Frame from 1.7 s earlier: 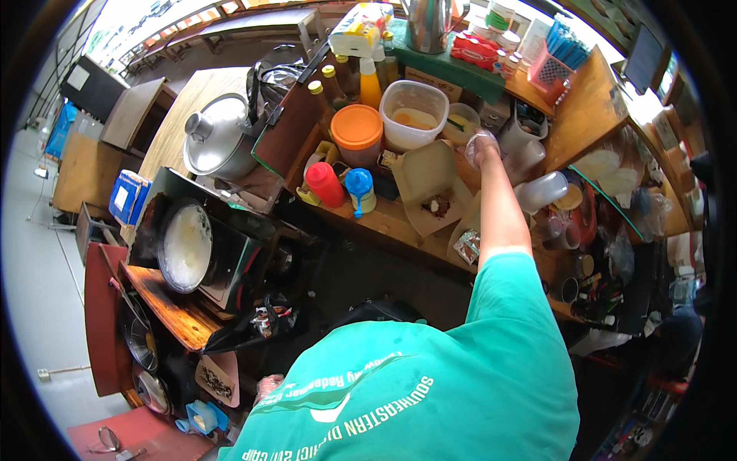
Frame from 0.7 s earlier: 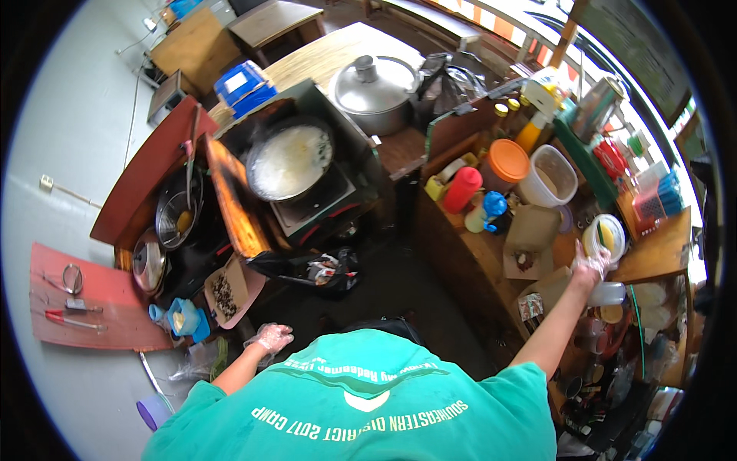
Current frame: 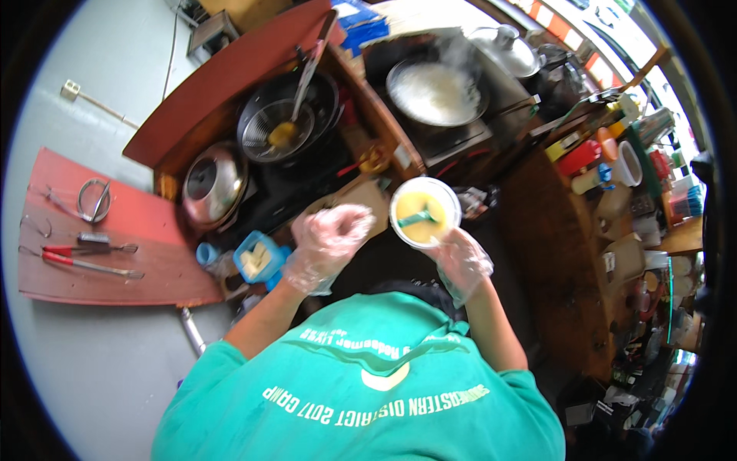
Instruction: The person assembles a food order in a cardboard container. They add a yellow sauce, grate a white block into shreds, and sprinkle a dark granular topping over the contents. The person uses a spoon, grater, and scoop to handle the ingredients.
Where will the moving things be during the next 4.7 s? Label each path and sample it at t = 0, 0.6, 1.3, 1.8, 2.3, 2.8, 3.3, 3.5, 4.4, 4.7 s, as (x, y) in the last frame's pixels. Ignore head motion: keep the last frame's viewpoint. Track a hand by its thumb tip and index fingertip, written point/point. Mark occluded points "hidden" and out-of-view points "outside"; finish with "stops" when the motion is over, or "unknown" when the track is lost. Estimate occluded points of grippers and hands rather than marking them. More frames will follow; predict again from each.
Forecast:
round plastic tub of yellow sauce: (424, 213) (337, 244) (346, 233) (352, 237) (370, 255) (376, 256) (372, 260) (371, 261) (367, 266) (366, 267)
green plastic scoop spoon: (417, 217) (336, 241) (336, 224) (310, 204) (317, 196) (316, 199) (316, 207) (307, 213) (313, 220) (319, 221)
left hand: (367, 228)/(365, 218) (324, 240)/(328, 231) (305, 222)/(310, 223) (285, 202)/(287, 205) (295, 193)/(296, 197) (294, 194)/(295, 199) (295, 200)/(295, 201) (286, 207)/(288, 207) (297, 218)/(301, 215) (302, 220)/(306, 217)
right hand: (442, 236)/(431, 223) (347, 263)/(344, 261) (356, 247)/(357, 248) (362, 246)/(363, 247) (382, 266)/(380, 268) (387, 266)/(383, 267) (384, 267)/(379, 271) (383, 270)/(381, 272) stops

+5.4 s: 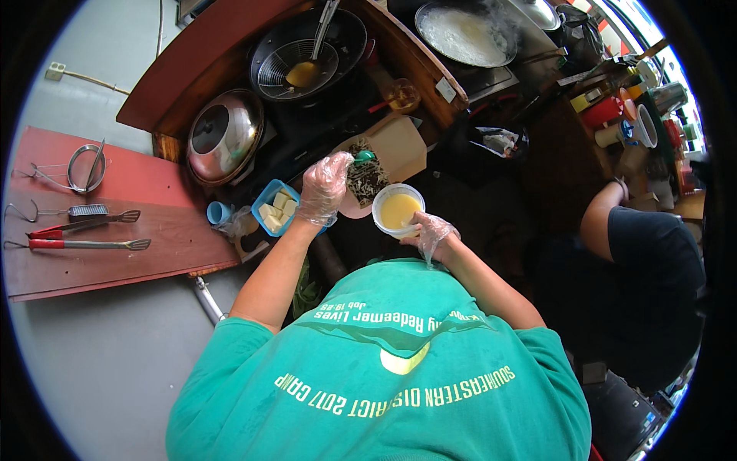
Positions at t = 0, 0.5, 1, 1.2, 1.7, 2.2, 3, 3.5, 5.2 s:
round plastic tub of yellow sauce: (398, 211) (394, 203) (399, 197) (405, 197) (418, 197) (418, 198) (424, 202) (424, 203) (418, 204)
green plastic scoop spoon: (360, 157) (390, 197) (375, 185) (357, 170) (353, 171) (356, 175) (355, 184) (356, 188) (334, 140)
left hand: (344, 162)/(346, 157) (380, 201)/(385, 198) (345, 180)/(350, 181) (330, 165)/(334, 167) (329, 163)/(333, 168) (333, 165)/(336, 170) (335, 173)/(337, 179) (336, 175)/(336, 179) (321, 147)/(324, 143)
right hand: (410, 215)/(408, 218) (402, 214)/(401, 214) (407, 206)/(406, 208) (412, 206)/(411, 207) (429, 203)/(425, 208) (430, 203)/(426, 210) (438, 203)/(431, 212) (437, 206)/(433, 214) (430, 205)/(426, 215)

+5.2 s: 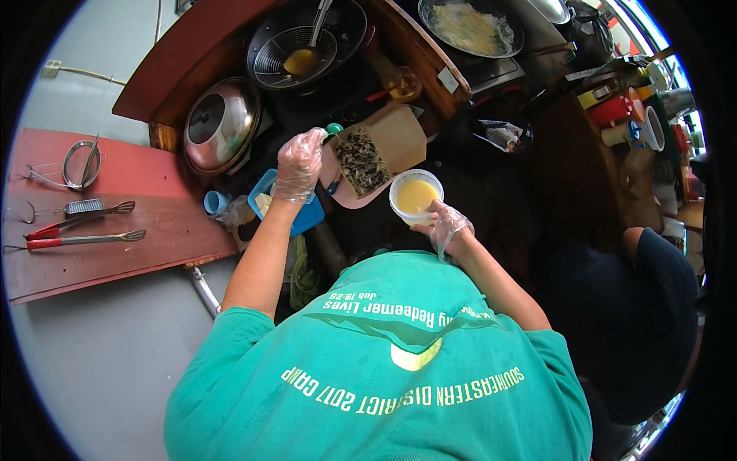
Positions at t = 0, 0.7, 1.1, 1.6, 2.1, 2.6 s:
round plastic tub of yellow sauce: (417, 196) (414, 197) (413, 198) (412, 198) (397, 198) (387, 175)
green plastic scoop spoon: (330, 130) (325, 139) (333, 159) (334, 164) (393, 194) (357, 152)
left hand: (318, 137)/(321, 133) (314, 149)/(316, 143) (319, 168)/(322, 163) (320, 175)/(324, 170) (384, 195)/(388, 191) (332, 146)/(332, 146)
right hand: (430, 198)/(425, 207) (427, 200)/(423, 208) (426, 200)/(423, 208) (424, 200)/(422, 207) (409, 204)/(405, 207) (398, 184)/(398, 185)

